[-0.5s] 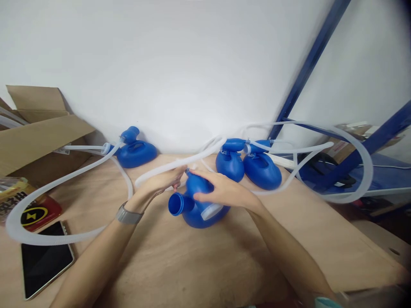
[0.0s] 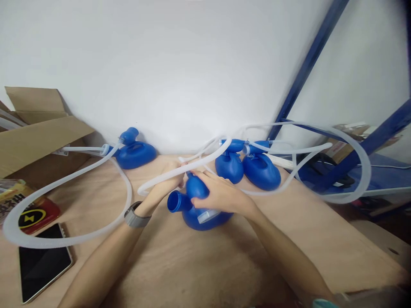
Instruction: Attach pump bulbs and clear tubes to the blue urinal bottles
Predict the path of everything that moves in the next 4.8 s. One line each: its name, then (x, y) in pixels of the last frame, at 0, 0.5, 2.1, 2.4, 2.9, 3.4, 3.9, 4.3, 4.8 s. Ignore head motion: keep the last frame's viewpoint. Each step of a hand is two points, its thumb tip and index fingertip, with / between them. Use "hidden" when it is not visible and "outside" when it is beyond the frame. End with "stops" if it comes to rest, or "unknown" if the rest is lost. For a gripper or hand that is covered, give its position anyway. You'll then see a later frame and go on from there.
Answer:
blue pump bulb with white rim: (200, 194) (210, 193) (222, 209) (227, 213) (232, 212) (235, 215) (243, 199) (210, 156) (202, 176)
clear corrugated tube: (181, 169) (178, 168) (167, 203) stops
left hand: (190, 161)/(182, 180) (193, 180)/(196, 172) (181, 202)/(191, 189) (185, 168)/(185, 167) (185, 174)/(184, 171) (176, 198)/(177, 186) (197, 188)/(197, 188) (195, 168)/(185, 144) (189, 165)/(188, 157)
right hand: (191, 201)/(187, 168) (201, 198)/(192, 172) (198, 191)/(195, 190) (204, 199)/(195, 195) (213, 201)/(191, 181) (223, 203)/(197, 189) (251, 177)/(230, 161) (221, 158)/(234, 146) (197, 190)/(189, 158)

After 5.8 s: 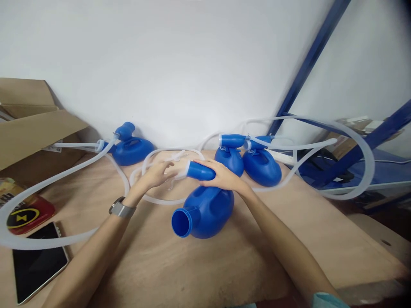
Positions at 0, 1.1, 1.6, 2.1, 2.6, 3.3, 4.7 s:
blue urinal bottle: (208, 210) (208, 210) (208, 210) (208, 210) (208, 210) (208, 210) (223, 209)
blue pump bulb with white rim: (201, 172) (204, 172) (208, 174) (208, 177) (203, 171) (196, 172) (198, 171)
white sealing ring: (164, 178) (164, 178) (164, 178) (164, 178) hidden hidden (192, 195)
left hand: (182, 173)/(178, 168) (192, 176)/(190, 158) (200, 175)/(198, 155) (205, 185)/(200, 150) (187, 168)/(193, 145) (168, 177)/(169, 174) (203, 198)/(202, 186)
right hand: (200, 182)/(192, 159) (204, 185)/(196, 158) (205, 188)/(196, 157) (203, 191)/(194, 161) (201, 181)/(194, 157) (202, 176)/(192, 166) (211, 204)/(216, 188)

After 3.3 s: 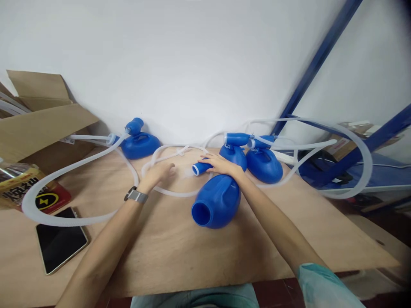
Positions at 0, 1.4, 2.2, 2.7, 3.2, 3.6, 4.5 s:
blue urinal bottle: (219, 200) (229, 200) (224, 196) stops
blue pump bulb with white rim: (202, 168) (206, 167) (206, 167) (202, 168) (201, 159) (207, 152) (215, 159)
left hand: (176, 171)/(175, 169) (211, 191)/(209, 180) (192, 168)/(193, 160) (188, 167)/(184, 161) unknown
right hand: (207, 172)/(198, 162) (217, 196)/(221, 183) (218, 167)/(218, 175) (205, 176)/(196, 160) (207, 163)/(200, 152) (213, 137)/(210, 151) (222, 158)/(205, 160)

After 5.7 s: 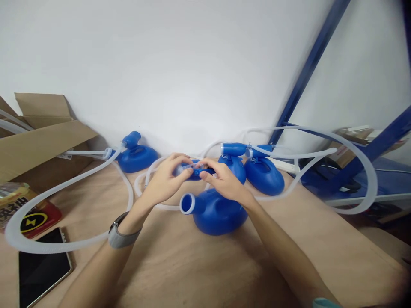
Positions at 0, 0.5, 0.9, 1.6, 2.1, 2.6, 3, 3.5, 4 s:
blue pump bulb with white rim: (196, 170) (192, 171) (192, 171) (199, 170) (196, 170) (196, 171) (193, 171) (201, 169) (185, 185)
left hand: (191, 166)/(194, 165) (191, 167)/(194, 172) (192, 170)/(192, 172) (195, 167)/(193, 169) (195, 169)/(193, 172) (195, 169)/(192, 170) (195, 168)/(192, 173) (163, 168)/(161, 165) (160, 180)/(157, 177)
right hand: (196, 170)/(194, 169) (197, 166)/(193, 170) (197, 167)/(192, 170) (198, 174)/(193, 167) (197, 180)/(193, 168) (197, 173)/(192, 168) (198, 173)/(190, 170) (205, 164)/(200, 163) (194, 189)/(188, 180)

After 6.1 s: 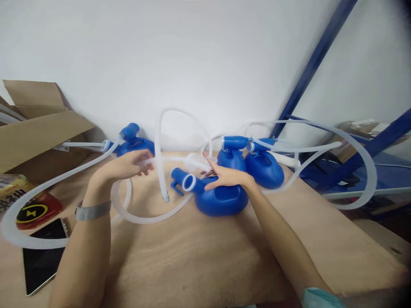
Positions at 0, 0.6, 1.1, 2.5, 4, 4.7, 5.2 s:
blue urinal bottle: (221, 197) (221, 197) (220, 193) (233, 184) (233, 192) (232, 196) (232, 197)
clear corrugated tube: (159, 163) (140, 168) (112, 171) (159, 169) (253, 197) (258, 207) (259, 205)
left hand: (153, 166)/(153, 163) (193, 173)/(194, 173) (159, 157)/(155, 159) (203, 188)/(208, 172) (210, 185)/(205, 164) (211, 184)/(212, 178) (210, 183)/(212, 179)
right hand: (204, 189)/(198, 158) (198, 187)/(191, 178) (207, 195)/(196, 176) (215, 194)/(206, 155) (209, 182)/(204, 166) (214, 182)/(208, 178) (213, 181)/(212, 181)

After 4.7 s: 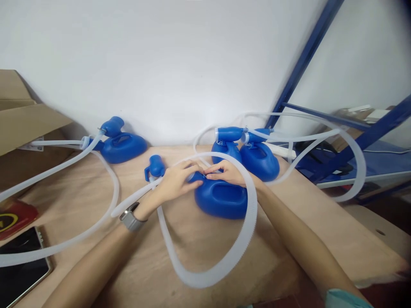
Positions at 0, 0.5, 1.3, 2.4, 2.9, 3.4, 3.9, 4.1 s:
blue pump bulb with white rim: (156, 166) (156, 166) (156, 166) (149, 166) (135, 154) (116, 138) (137, 134) (150, 136)
clear corrugated tube: (252, 205) (253, 203) (247, 210) (276, 232) (244, 235) (274, 192) (269, 145) (271, 134)
left hand: (202, 181)/(203, 174) (202, 180)/(203, 175) (205, 176)/(206, 173) (163, 168)/(154, 163) unknown
right hand: (205, 179)/(200, 174) (204, 177)/(203, 178) (204, 179)/(207, 180) (205, 169)/(200, 160) (138, 222)/(152, 211) (207, 175)/(187, 175) (232, 116)/(203, 145) (241, 112)/(229, 149)

